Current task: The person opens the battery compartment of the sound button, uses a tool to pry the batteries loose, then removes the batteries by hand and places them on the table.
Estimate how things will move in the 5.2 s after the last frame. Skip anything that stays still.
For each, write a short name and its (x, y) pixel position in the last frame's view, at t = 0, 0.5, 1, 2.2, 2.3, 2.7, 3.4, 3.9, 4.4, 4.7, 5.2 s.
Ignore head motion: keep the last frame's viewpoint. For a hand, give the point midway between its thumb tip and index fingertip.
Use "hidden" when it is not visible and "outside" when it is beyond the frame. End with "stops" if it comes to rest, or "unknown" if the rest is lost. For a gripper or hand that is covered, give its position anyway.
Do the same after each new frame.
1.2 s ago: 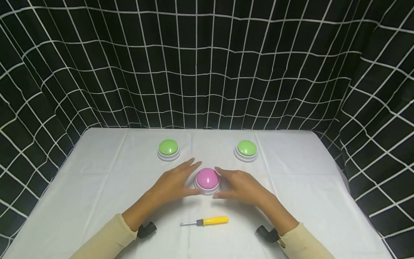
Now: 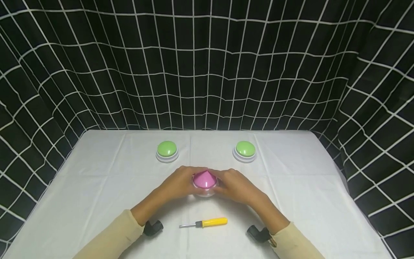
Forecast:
pink sound button with white base: (205, 182) (200, 175) (200, 174) (202, 171) (204, 168) (205, 165) (199, 167) (200, 173) (201, 177) (201, 180) (200, 185)
white battery cover: hidden hidden hidden hidden hidden (210, 172) (203, 174) (202, 181) (203, 184) (203, 186) (201, 191)
left hand: (218, 176) (210, 169) (208, 166) (205, 158) (206, 158) (209, 163) (208, 165) (207, 169) (209, 173) (209, 176) (209, 179)
right hand: (218, 176) (216, 173) (217, 169) (221, 163) (222, 161) (222, 161) (216, 165) (214, 169) (215, 174) (216, 177) (216, 182)

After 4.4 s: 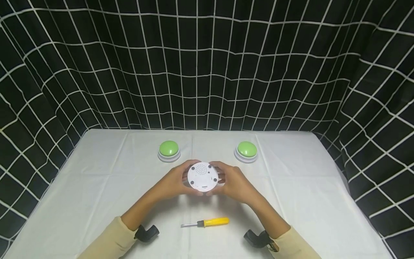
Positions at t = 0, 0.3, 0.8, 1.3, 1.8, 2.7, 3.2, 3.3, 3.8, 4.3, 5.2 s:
pink sound button with white base: (202, 177) (203, 180) (202, 185) stops
white battery cover: (204, 184) (204, 186) (203, 191) (202, 192) (201, 193) (200, 191) (200, 191) (200, 191) (199, 191) stops
left hand: (211, 173) (211, 175) (210, 179) stops
right hand: (217, 174) (217, 177) (218, 181) (217, 183) (212, 180) (213, 189) (214, 187) (215, 187) (215, 189) (212, 188) (218, 187)

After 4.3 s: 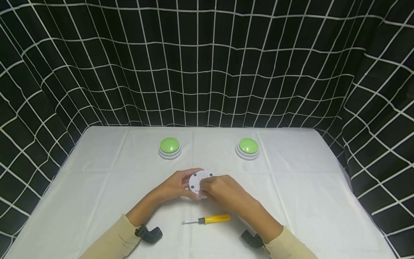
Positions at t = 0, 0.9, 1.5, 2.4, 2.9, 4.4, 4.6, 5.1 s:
white battery cover: (199, 188) (201, 185) (221, 179) (266, 174) (272, 172) hidden hidden (279, 175)
right hand: (213, 186) (219, 185) (237, 174) (274, 169) (282, 170) (262, 176) (251, 183) (228, 197)

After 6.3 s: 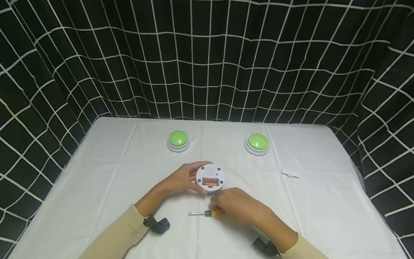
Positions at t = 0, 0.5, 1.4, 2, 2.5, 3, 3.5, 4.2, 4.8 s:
yellow-handled screwdriver: (213, 213) (214, 204) (220, 186) (227, 178) (232, 175) (235, 174) stops
right hand: (225, 206) (228, 200) (232, 184) (237, 176) (242, 173) (244, 174) (245, 174) stops

